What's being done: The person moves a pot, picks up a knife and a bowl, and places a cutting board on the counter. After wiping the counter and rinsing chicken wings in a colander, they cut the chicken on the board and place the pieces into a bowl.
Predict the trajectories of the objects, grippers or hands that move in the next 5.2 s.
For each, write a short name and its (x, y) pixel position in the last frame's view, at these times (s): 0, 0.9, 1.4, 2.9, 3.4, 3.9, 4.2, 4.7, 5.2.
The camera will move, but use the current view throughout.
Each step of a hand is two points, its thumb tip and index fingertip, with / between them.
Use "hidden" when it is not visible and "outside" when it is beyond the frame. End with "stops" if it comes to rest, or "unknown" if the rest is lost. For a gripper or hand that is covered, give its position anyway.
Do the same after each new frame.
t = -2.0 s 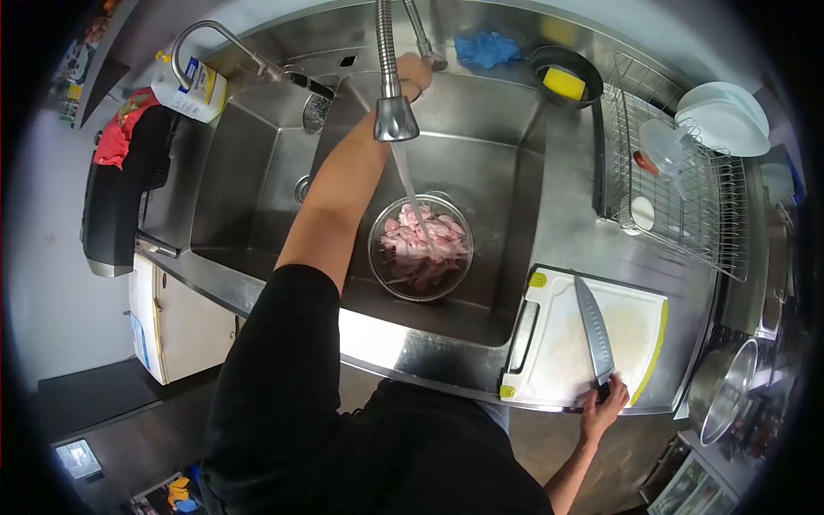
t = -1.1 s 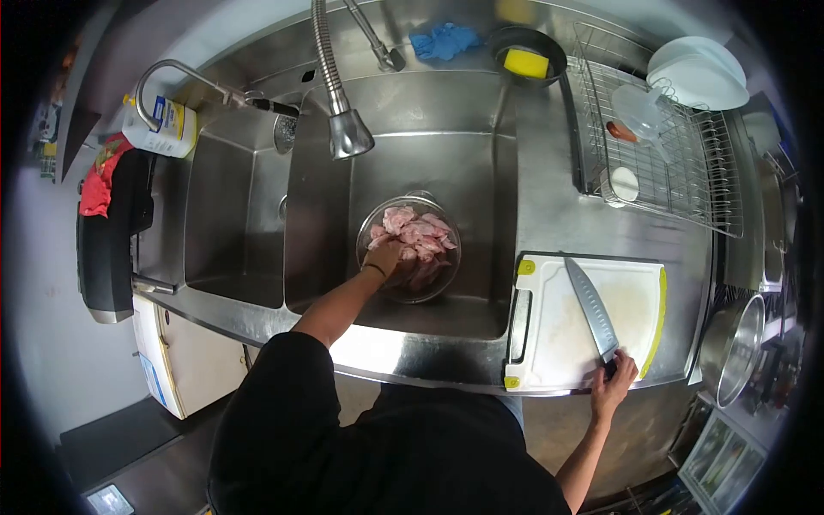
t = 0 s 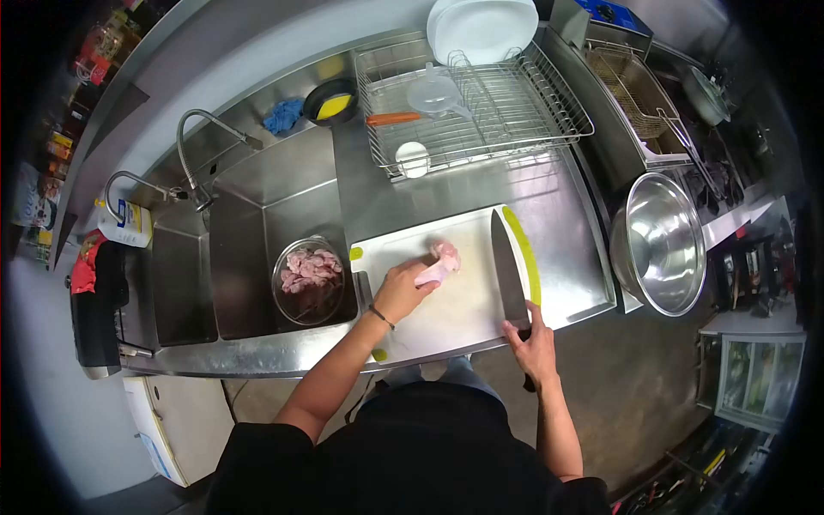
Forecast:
chef's knife with black handle: (511, 286) (456, 303) (441, 292) (454, 311) (496, 306) (485, 253) (496, 257) (496, 284) (486, 271)
raw chicken wing (drumette part): (440, 263) (440, 280) (425, 264) stops
raw chicken wing flat with tip: hidden hidden hidden hidden (385, 265) (403, 276) (459, 282) hidden hidden
left hand: (438, 280)/(429, 270) (420, 297)/(427, 289) (417, 287)/(419, 278) (410, 278)/(411, 274) (384, 264)/(386, 251) (412, 273)/(414, 273) (472, 284)/(458, 271) (482, 295)/(485, 290) (482, 294)/(483, 289)
right hand: (509, 321)/(525, 311) (480, 315)/(483, 317) (465, 309)/(467, 310) (476, 328)/(480, 326) (504, 320)/(513, 314) (502, 286)/(504, 267) (513, 290)/(521, 258) (504, 317)/(513, 312) (499, 309)/(503, 305)

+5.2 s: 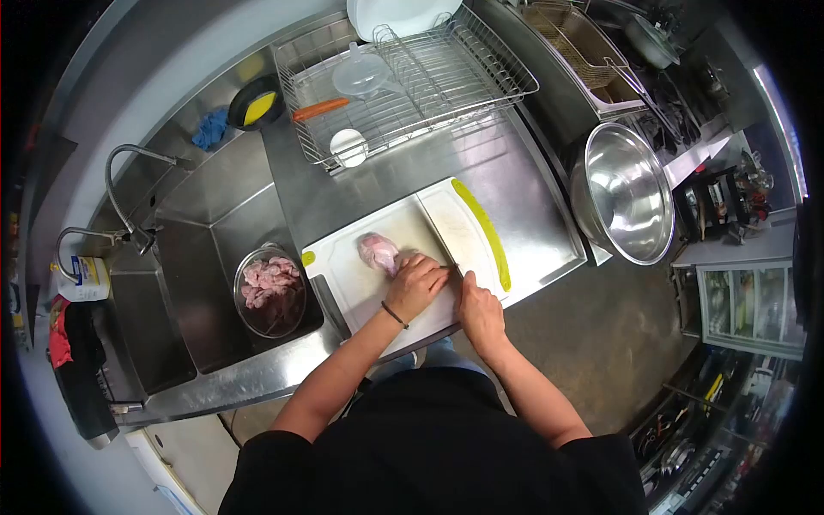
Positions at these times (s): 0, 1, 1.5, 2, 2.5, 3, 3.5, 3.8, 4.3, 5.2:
chef's knife with black handle: (445, 250) (477, 256) (464, 281) (467, 287) (461, 273) (438, 255) (488, 257) (499, 260) stops
raw chicken wing flat with tip: hidden (431, 257) (419, 275) (429, 262) (427, 257) (426, 263) (428, 250) (419, 263) (553, 244) (609, 203)
left hand: (446, 275)/(446, 269) (434, 266)/(437, 252) (424, 273)/(420, 266) (428, 265)/(425, 259) (426, 254)/(425, 248) (424, 253)/(419, 250) (420, 250)/(403, 226) (421, 273)/(413, 255) (555, 241)/(556, 230) (603, 211)/(595, 177)
right hand: (467, 287)/(470, 282) (482, 284)/(485, 283) (474, 306)/(478, 302) (484, 316)/(483, 310) (474, 307)/(474, 303) (450, 284)/(451, 280) (495, 286)/(504, 285) (505, 289)/(509, 283) (502, 287)/(506, 281) (493, 280)/(501, 273)

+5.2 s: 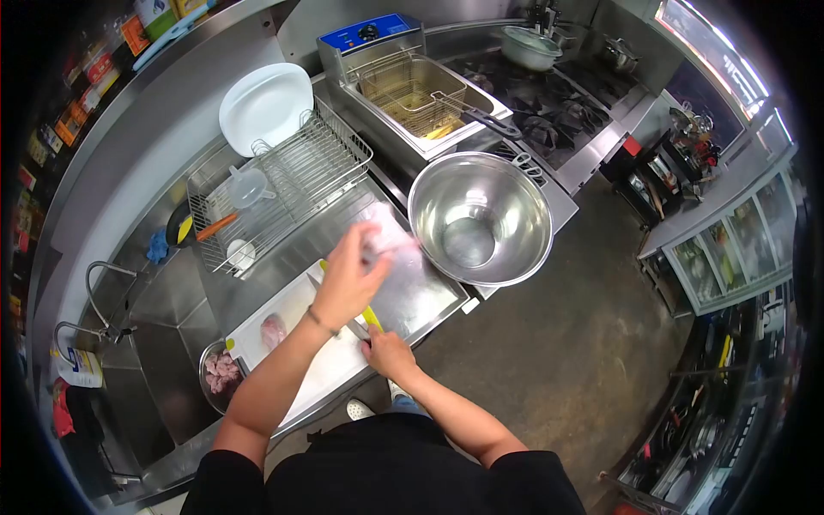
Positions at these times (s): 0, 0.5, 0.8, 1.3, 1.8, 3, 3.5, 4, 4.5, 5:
chef's knife with black handle: (353, 324) (332, 309) (346, 307) (369, 303) (383, 310) (360, 313) (349, 310) stops
large stainless steel mixing bowl: (480, 219) (448, 251) (298, 321) (123, 433) (126, 402) (204, 307) (185, 352) (176, 320) (181, 304) (183, 309)
raw chicken wing flat with tip: (384, 245) (212, 314) stops
left hand: (390, 253)/(373, 226) (390, 296)/(398, 293) (263, 394)/(268, 377) (144, 468)/(147, 466) (141, 438)/(144, 438) (205, 336)/(211, 334) (193, 391)/(180, 390) (179, 367)/(151, 357) (177, 343)/(152, 334) (174, 351)/(148, 339)
right hand: (364, 340)/(375, 332) (364, 341)/(372, 332) (361, 339)/(368, 332) (362, 334)/(377, 327) (368, 331)/(389, 321) (351, 338)/(369, 326) (196, 363)/(191, 341) (161, 355)/(163, 345) (160, 348)/(163, 335) (162, 339)/(164, 323)

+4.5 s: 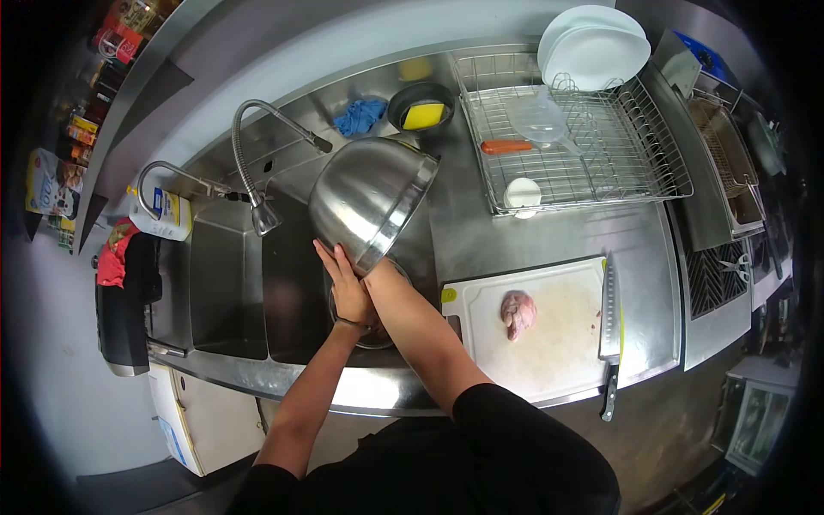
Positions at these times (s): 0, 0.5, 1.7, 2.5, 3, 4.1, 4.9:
left hand: (364, 262)/(329, 237) (349, 267)/(316, 239) (360, 281)/(358, 284) (400, 303)/(397, 299) (384, 301)/(386, 299) (533, 333)/(534, 314) (516, 335)/(514, 323)
right hand: (315, 247)/(323, 229) (320, 234)/(327, 213) (492, 354)/(483, 336) (599, 365)/(600, 353) (608, 356)/(608, 346) (549, 321)/(534, 327) (603, 358)/(627, 328)

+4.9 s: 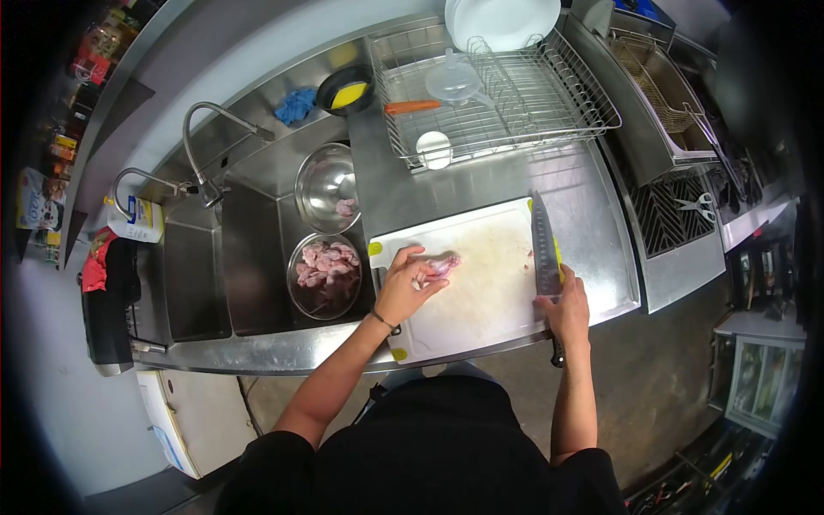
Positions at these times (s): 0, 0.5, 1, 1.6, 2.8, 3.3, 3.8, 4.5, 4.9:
chef's knife with black handle: (547, 267) (546, 267) (546, 266) (546, 265) (563, 274) (565, 274) (503, 279) (491, 255) (508, 297)
raw chicken wing (drumette part): (438, 267) (440, 271) (407, 270) (337, 203) stops
whole raw chicken wing: hidden hidden hidden hidden (378, 270) (475, 288) (483, 277) (478, 275) (476, 274)
left hand: (438, 276)/(433, 264) (443, 273)/(440, 260) (401, 250)/(419, 258) (326, 288)/(322, 275) (375, 274)/(382, 264) (475, 295)/(483, 280) (486, 281)/(486, 277) (483, 278)/(487, 277) (476, 270)/(475, 256)
right hand: (542, 298)/(564, 265) (554, 303)/(566, 271) (553, 304)/(564, 273) (550, 303)/(562, 270) (551, 304)/(564, 292) (558, 299)/(571, 288) (515, 316)/(521, 310) (501, 290)/(504, 282) (519, 339)/(523, 332)

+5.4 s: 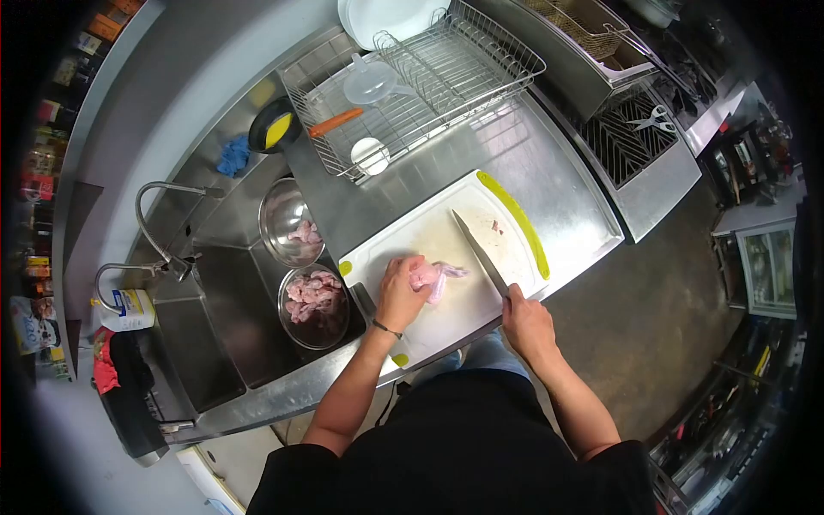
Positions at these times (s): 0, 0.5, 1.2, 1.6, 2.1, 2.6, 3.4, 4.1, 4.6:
chef's knife with black handle: (488, 265) (502, 268) (506, 273) (504, 267) (499, 266) (502, 256) (494, 241) (491, 232) (509, 258)
whole raw chicken wing: (433, 277) (464, 281) (466, 281) (461, 235) (461, 234) (458, 222) (455, 221) (454, 225) (439, 252)
left hand: (425, 281)/(420, 254) (465, 298)/(463, 269) (473, 252)/(461, 245) (473, 240)/(472, 235) (478, 246)/(474, 243) (481, 232)/(479, 227) (483, 233)/(480, 228) (481, 236)/(481, 234) (431, 231)/(408, 213)
right hand: (506, 299)/(514, 296) (521, 302)/(526, 297) (525, 307)/(530, 303) (525, 301)/(530, 298) (527, 304)/(529, 295) (530, 302)/(529, 292) (518, 284)/(519, 275) (512, 270)/(513, 265) (529, 298)/(532, 288)

